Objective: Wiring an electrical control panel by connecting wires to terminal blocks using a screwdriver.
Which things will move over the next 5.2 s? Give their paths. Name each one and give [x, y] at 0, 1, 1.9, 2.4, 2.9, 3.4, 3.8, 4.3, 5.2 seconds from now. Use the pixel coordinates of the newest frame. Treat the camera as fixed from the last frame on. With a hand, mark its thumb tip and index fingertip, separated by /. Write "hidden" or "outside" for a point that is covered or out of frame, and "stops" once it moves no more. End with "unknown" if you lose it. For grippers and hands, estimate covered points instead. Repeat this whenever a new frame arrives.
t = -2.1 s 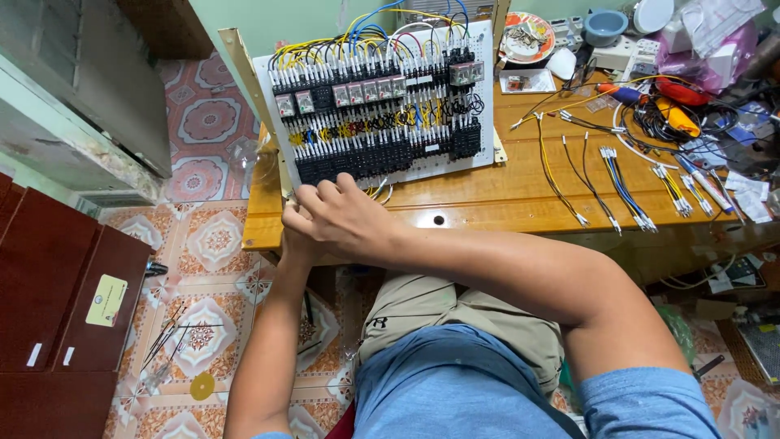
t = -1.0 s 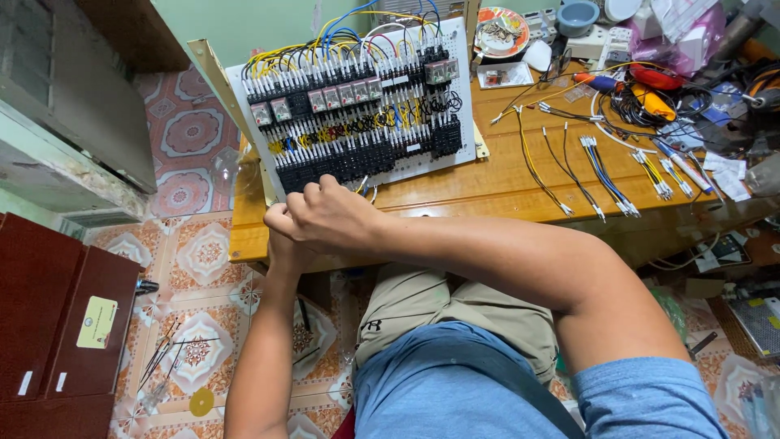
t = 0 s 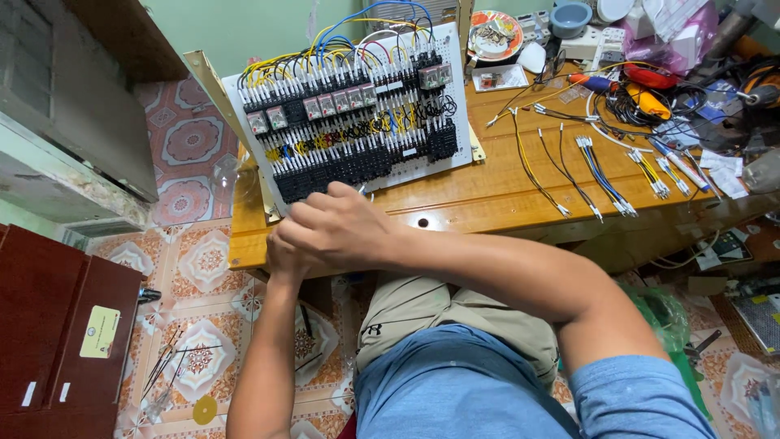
orange and blue screwdriver: hidden [499, 228] [492, 249] [492, 251] [504, 246] [503, 248] [511, 251] [520, 269] [546, 277]
short yellow wire: hidden [452, 230] [454, 255] [454, 253] [458, 251] [460, 257] [461, 255] [469, 265] [474, 269]
left hand: [324, 240]/[319, 220] [433, 239]/[431, 241] [449, 265]/[446, 269] [446, 261]/[434, 268] [445, 262]/[438, 268] [449, 267]/[445, 275] [441, 264]/[439, 270] [448, 263]/[443, 265] [458, 273]/[459, 242]
right hand: [285, 239]/[290, 226] [467, 220]/[472, 215] [462, 247]/[462, 247] [464, 248]/[465, 249] [474, 245]/[475, 243] [471, 249]/[473, 250] [482, 252]/[484, 250] [497, 267]/[496, 266] [520, 290]/[525, 288]

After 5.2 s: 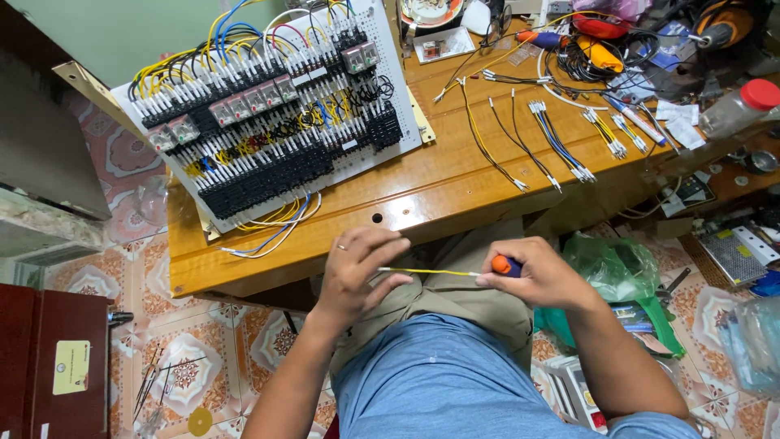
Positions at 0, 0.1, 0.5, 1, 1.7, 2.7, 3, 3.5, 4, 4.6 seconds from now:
orange and blue screwdriver: [506, 266] [547, 239] [647, 185] [635, 173] [622, 168] [593, 140] [589, 131] [592, 131] [611, 121] [588, 132]
short yellow wire: [429, 271] [476, 228] [599, 144] [580, 137] [570, 139] [563, 131] [563, 126] [563, 126] [582, 122] [560, 130]
left hand: [412, 277]/[409, 245] [378, 247]/[360, 215] [354, 225]/[344, 208] [362, 227]/[357, 220] [366, 227]/[360, 221] stops
right hand: [481, 282]/[486, 280] [516, 250]/[518, 250] [613, 180]/[616, 181] [604, 175]/[609, 171] [593, 173]/[597, 169] [569, 150]/[592, 152] [573, 145]/[596, 147] [584, 145]/[591, 145] [586, 136]/[594, 130] [568, 145]/[574, 142]

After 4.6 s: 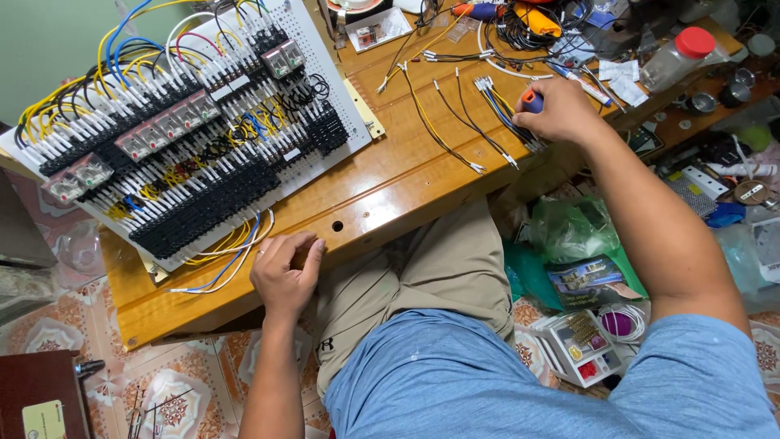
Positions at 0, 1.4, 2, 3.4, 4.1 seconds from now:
orange and blue screwdriver: [533, 101] [470, 197] [410, 230] hidden hidden
short yellow wire: [505, 104] [482, 141] stops
white wire: hidden [252, 241] [252, 280] hidden [261, 240]
left hand: [320, 240]/[314, 239] [246, 251]/[233, 245] [240, 261]/[224, 259] [200, 277]/[188, 258] [215, 255]/[202, 256]
right hand: [515, 118]/[521, 113] [456, 222]/[445, 190] [399, 253]/[383, 226] [180, 309]/[164, 303] [152, 328]/[120, 335]

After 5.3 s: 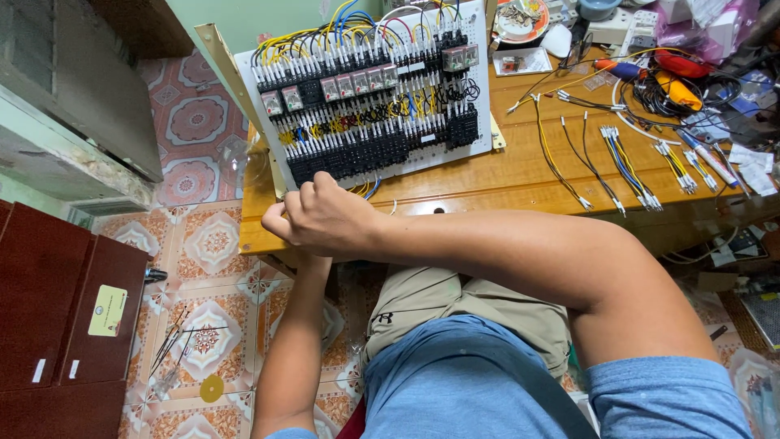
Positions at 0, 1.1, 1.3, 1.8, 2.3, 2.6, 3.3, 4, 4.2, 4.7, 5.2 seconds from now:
orange and blue screwdriver: hidden hidden [308, 242] [452, 202] [465, 203] [466, 213] [466, 211] [454, 213] stops
white wire: [394, 206] hidden hidden [389, 211] [429, 207] [429, 215] [412, 203] [401, 201] [399, 204] [399, 196] [399, 196]
left hand: [322, 246]/[313, 244] [334, 208]/[323, 205] [336, 207]/[324, 205] [342, 200]/[339, 200] [435, 217]/[425, 217] [421, 196]/[414, 201] [401, 189]/[402, 193] [394, 191]/[389, 193] [395, 196]/[389, 196] [409, 197]/[401, 193] [415, 204]/[403, 193]
right hand: [309, 217]/[307, 219] [302, 214]/[297, 217] [302, 232]/[295, 217] [427, 184]/[427, 193] [439, 207]/[431, 191] [440, 226]/[430, 215] [443, 229]/[443, 221] [427, 225]/[430, 221] stops

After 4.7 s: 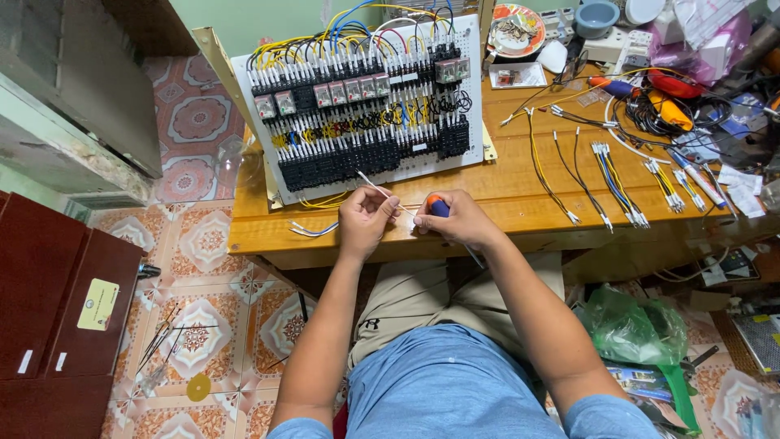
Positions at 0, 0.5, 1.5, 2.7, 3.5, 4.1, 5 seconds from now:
left hand: [398, 197]/[391, 193] [405, 204]/[393, 193] [378, 186]/[376, 189] [366, 182]/[364, 186] [354, 180]/[357, 184] [343, 183]/[341, 182] [354, 181]/[356, 183]

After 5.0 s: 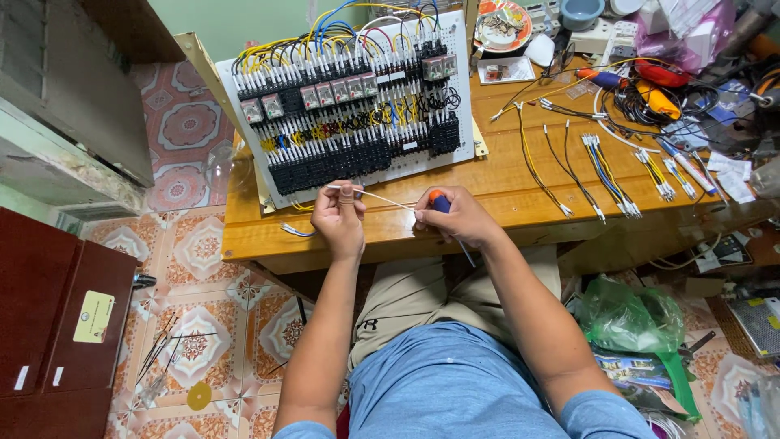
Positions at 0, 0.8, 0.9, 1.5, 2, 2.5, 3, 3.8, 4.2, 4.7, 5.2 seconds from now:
orange and blue screwdriver: [441, 205] [444, 203] [444, 203] [443, 205] [417, 198] [482, 186] [654, 154] [643, 156] [644, 156] [571, 195] [399, 198]
white wire: [374, 195] [381, 196] [379, 196] [373, 193] [377, 196] [448, 169] [629, 149] [619, 156] [607, 159] stops
left hand: [346, 183]/[349, 185] [380, 191]/[378, 186] [376, 189]/[374, 186] [369, 187]/[367, 184] [386, 201]/[383, 193] [387, 204]/[386, 190] [392, 203]/[393, 197] [393, 202]/[393, 197] [392, 205]/[391, 200] [329, 199]/[327, 199] [295, 204]/[286, 212]
right hand: [415, 218]/[415, 213] [418, 216]/[419, 210] [418, 217]/[417, 210] [416, 216]/[415, 213] [399, 221]/[399, 217] [459, 203]/[463, 202] [627, 171]/[641, 172] [618, 173]/[632, 170] [617, 172]/[622, 166] [554, 212]/[542, 183] [387, 212]/[388, 195]

